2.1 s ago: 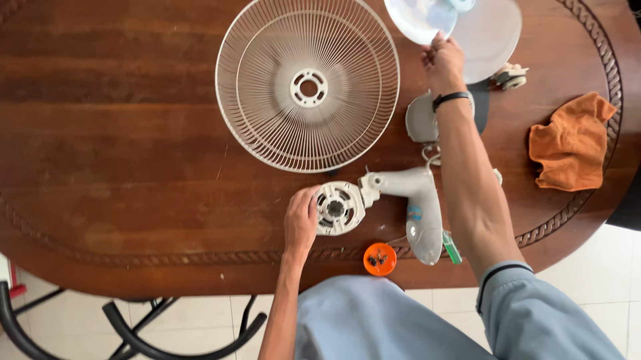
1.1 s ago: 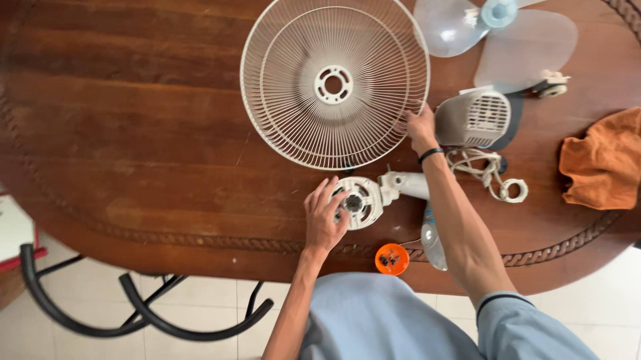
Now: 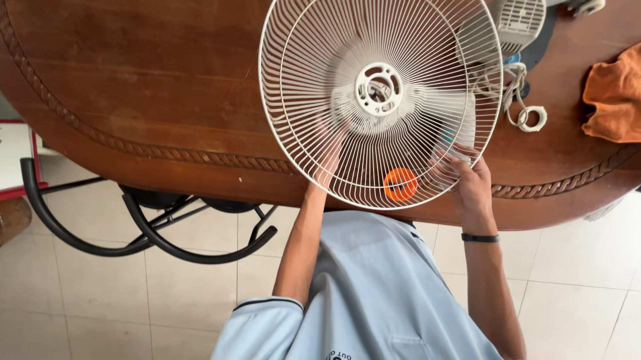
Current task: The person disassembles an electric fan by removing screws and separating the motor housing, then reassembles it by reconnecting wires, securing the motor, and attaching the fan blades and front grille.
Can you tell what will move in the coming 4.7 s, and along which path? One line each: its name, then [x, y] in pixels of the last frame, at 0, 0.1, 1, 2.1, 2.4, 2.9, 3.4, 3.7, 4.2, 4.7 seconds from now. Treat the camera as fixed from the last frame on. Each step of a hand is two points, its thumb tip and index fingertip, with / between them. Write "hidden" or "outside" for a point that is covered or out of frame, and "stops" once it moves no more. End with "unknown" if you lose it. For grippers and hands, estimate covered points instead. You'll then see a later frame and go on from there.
white wire fan grille: [380, 89] [374, 102] [365, 122] [366, 110] [365, 109] [362, 111] [368, 110] [358, 117] [358, 133] [363, 130]
black blade lock knob: [523, 89] [523, 89] [523, 89] [523, 89] [523, 89] [524, 90] [505, 102] stops
white fan motor with mounting arm: [416, 105] [416, 110] [411, 120] [446, 97] stops
left hand: [335, 136]/[338, 120] [330, 142]/[335, 126] [295, 135]/[327, 127] [375, 131]/[373, 106] [378, 131]/[373, 103] [379, 132]/[370, 104] [377, 130]/[372, 108] [370, 133]/[364, 114] [371, 140]/[363, 125] [375, 139]/[369, 120]
right hand: [456, 157]/[455, 144] [451, 165]/[452, 151] [403, 154]/[433, 128] [461, 117]/[462, 109] [542, 89]/[549, 76] [512, 99]/[523, 80] [527, 87]/[531, 77] [540, 24]/[532, 25] outside outside

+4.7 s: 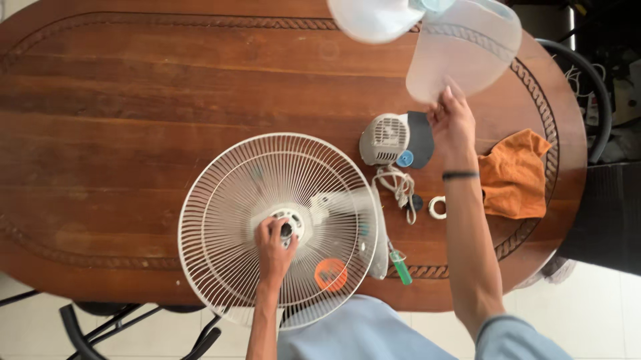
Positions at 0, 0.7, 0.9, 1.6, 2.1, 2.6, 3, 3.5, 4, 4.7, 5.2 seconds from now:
white wire fan grille: [280, 230] [277, 196] [271, 200] [273, 196] stops
translucent three-blade fan propeller: [433, 15] [243, 209] [235, 215] [213, 225] [198, 224] [192, 227] [198, 223] [199, 223] [184, 227] [200, 225] [256, 221]
left hand: [294, 236]/[286, 220] [285, 204]/[283, 197] [278, 204]/[277, 198] [280, 198]/[281, 191] [279, 198]/[276, 182] [280, 202]/[281, 185] [281, 198]/[284, 182] [281, 200]/[285, 185] [269, 203]/[267, 183] [266, 228]/[268, 219] [292, 205]/[291, 195]
right hand: [451, 92]/[448, 84] [330, 263]/[327, 253] [322, 273]/[319, 257] [280, 245]/[303, 201] [261, 217]/[281, 177] [258, 220]/[285, 185] [259, 219]/[290, 185] [259, 219]/[288, 184] [264, 220]/[290, 188] [271, 220]/[291, 189] [289, 225]/[298, 192]

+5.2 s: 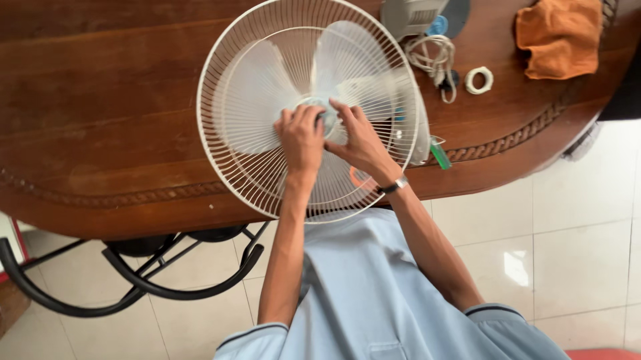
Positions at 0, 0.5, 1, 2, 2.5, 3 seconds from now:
black blade lock knob: [450, 78] [453, 80] [449, 87] [306, 114] stops
left hand: [325, 121]/[322, 110] [321, 119]/[321, 113] [316, 122]/[314, 112] [314, 136]/[296, 92] [315, 138]/[301, 96] [314, 139]/[302, 97]
right hand: [328, 140]/[334, 100] [465, 88]/[465, 73] [446, 95]/[452, 77] [308, 128]/[304, 103] [304, 127]/[310, 105] [302, 125]/[316, 109]

